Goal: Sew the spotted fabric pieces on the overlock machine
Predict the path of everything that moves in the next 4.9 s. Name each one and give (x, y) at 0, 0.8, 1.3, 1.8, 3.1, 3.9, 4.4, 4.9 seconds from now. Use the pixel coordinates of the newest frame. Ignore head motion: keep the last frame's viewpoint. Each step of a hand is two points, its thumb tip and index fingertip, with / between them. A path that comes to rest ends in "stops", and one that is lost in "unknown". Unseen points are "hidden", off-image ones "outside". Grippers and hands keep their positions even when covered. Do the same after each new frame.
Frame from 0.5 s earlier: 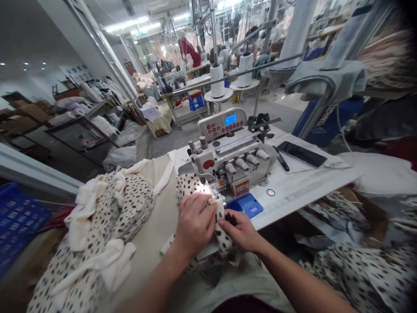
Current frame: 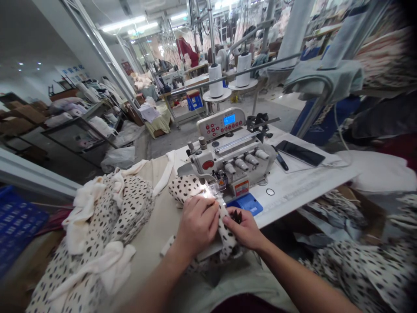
spotted fabric piece: (207, 200) (207, 209) (209, 217) (206, 207) (208, 208) (198, 193) (197, 189) (193, 184)
left hand: (217, 213)/(221, 205) (215, 236)/(221, 230) (242, 279)/(248, 278) (227, 243)/(233, 238) (240, 255)/(231, 237) (220, 222)/(225, 212) stops
right hand: (223, 218)/(220, 218) (223, 219)/(221, 224) (222, 226)/(222, 226) (226, 218)/(224, 223) (227, 226)/(225, 221) (225, 216)/(221, 221) stops

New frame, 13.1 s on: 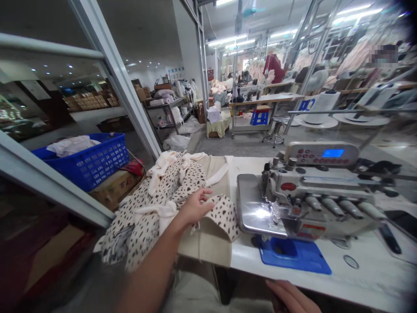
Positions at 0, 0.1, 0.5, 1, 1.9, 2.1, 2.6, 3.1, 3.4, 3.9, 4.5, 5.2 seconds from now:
black thread snips: hidden hidden hidden hidden hidden hidden hidden hidden hidden (256, 232) (305, 243) (295, 245)
spotted fabric piece: (223, 215) (218, 218) (210, 216) (215, 221) (214, 220) (214, 222) (205, 215) (216, 220) (223, 223) (234, 229) (262, 237) (265, 240)
left hand: (212, 204)/(210, 193) (202, 208)/(204, 197) (157, 202)/(161, 199) (137, 182)/(135, 184) (162, 214)/(170, 208) (184, 227)/(186, 226) (163, 209)/(165, 209) (163, 196)/(166, 191) (175, 207)/(175, 210) (236, 230)/(231, 231) (278, 228)/(275, 220) (275, 225)/(268, 216)

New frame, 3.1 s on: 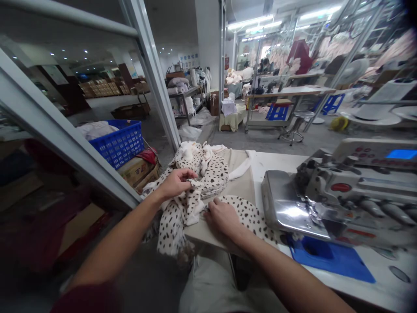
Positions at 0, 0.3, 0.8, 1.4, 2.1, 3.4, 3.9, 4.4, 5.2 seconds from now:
black thread snips: hidden hidden (300, 229) (365, 248) (348, 248) (354, 247) hidden hidden hidden
spotted fabric piece: (242, 213) (253, 217) (274, 224) (311, 236) (311, 239) (272, 218) (266, 217) (266, 217) (267, 214)
left hand: (194, 184)/(195, 180) (210, 196)/(208, 199) (279, 225)/(270, 226) (330, 229)/(323, 220) (325, 225)/(311, 215) (315, 237)/(334, 229) (318, 237)/(330, 230) (319, 237)/(330, 230) (316, 234)/(324, 224)
right hand: (210, 211)/(210, 210) (223, 206)/(221, 209) (282, 220)/(271, 223) (341, 234)/(318, 226) (328, 234)/(321, 243) (359, 242)/(346, 261) (347, 235)/(349, 247) (341, 232)/(346, 245) (351, 246)/(342, 254)

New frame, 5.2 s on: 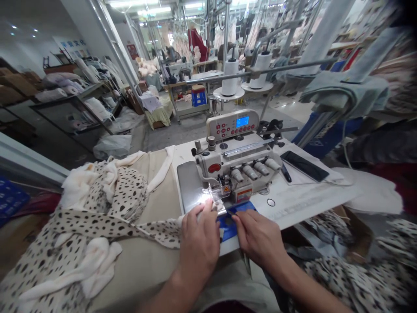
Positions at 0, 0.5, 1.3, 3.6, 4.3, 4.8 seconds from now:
black thread snips: hidden (248, 242) (244, 225) hidden hidden (253, 222)
spotted fabric piece: (169, 232) (164, 229) (175, 246) (168, 261) (178, 277) (178, 277)
spotted fabric piece: hidden hidden hidden (77, 186) (97, 185) (202, 216)
left hand: (214, 222)/(217, 209) (196, 202)/(200, 195) (224, 227)/(230, 223) (66, 179)/(62, 181) (69, 188)/(65, 167) (176, 236)/(172, 204)
right hand: (237, 216)/(237, 223) (233, 236)/(235, 238) (230, 225)/(230, 220) (199, 253)/(192, 248) (184, 255)/(182, 233) (244, 220)/(237, 215)

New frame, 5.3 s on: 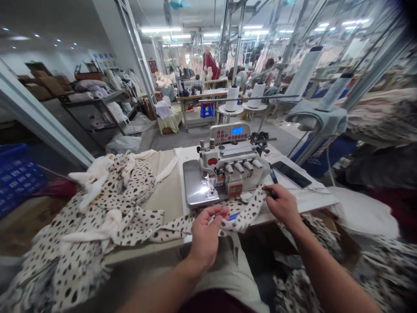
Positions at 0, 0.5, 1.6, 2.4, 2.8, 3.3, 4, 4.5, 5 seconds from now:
black thread snips: (271, 194) (227, 220) (205, 218) (204, 218) (204, 218) (211, 205) stops
spotted fabric piece: (177, 229) (177, 229) (183, 222) (175, 233) (184, 215) (177, 221) (178, 224) (181, 222) (188, 216)
spotted fabric piece: (248, 213) (242, 209) (230, 210) (170, 218) (190, 210) (185, 217) (186, 220) (188, 219) (194, 215)
left hand: (221, 214)/(218, 208) (217, 223)/(218, 216) (188, 217)/(188, 217) (125, 208)/(127, 202) (177, 202)/(176, 206) (197, 201)/(193, 196) (199, 201)/(198, 203) (199, 200)/(196, 202) (203, 201)/(197, 197)
right hand: (269, 197)/(263, 190) (217, 224)/(215, 207) (195, 218)/(197, 223) (219, 222)/(211, 214) (192, 217)/(193, 209) (200, 203)/(200, 204) (198, 208)/(205, 210) (200, 205)/(205, 212) (204, 207)/(206, 214)

